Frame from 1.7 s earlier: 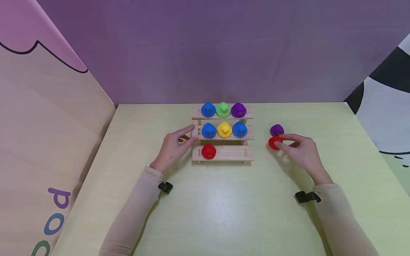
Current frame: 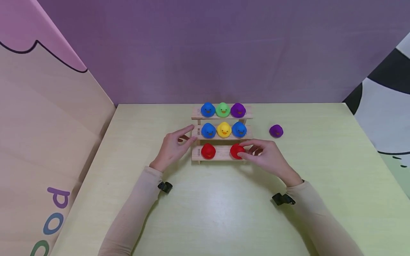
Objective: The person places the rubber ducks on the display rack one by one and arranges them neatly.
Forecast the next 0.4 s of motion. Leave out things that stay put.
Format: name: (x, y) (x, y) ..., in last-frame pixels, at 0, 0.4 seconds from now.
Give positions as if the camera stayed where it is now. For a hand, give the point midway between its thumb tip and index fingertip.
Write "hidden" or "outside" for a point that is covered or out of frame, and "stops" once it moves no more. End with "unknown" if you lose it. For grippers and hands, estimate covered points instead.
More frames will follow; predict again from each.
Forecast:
red rubber duck: (238, 151) (228, 152)
right hand: (246, 150) (237, 150)

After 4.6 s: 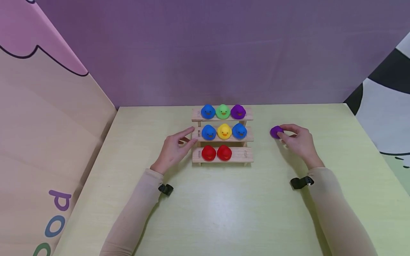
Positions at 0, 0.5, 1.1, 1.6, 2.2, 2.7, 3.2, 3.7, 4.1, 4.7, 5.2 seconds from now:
purple rubber duck: (277, 132) (274, 133) (272, 137) (270, 140) (268, 144) (265, 145) (261, 147) (255, 151) (251, 151) (245, 153) (241, 153)
right hand: (284, 130) (282, 131) (280, 134) (278, 137) (275, 140) (273, 142) (269, 144) (263, 148) (259, 149) (253, 151) (250, 151)

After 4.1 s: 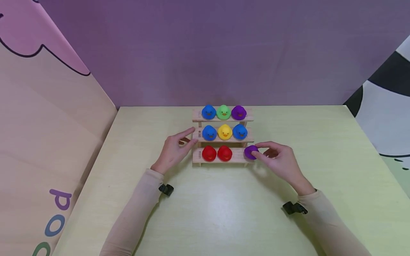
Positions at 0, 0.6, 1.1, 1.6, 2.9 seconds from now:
purple rubber duck: (251, 152) (245, 153) (242, 154) stops
right hand: (259, 150) (253, 151) (250, 152) stops

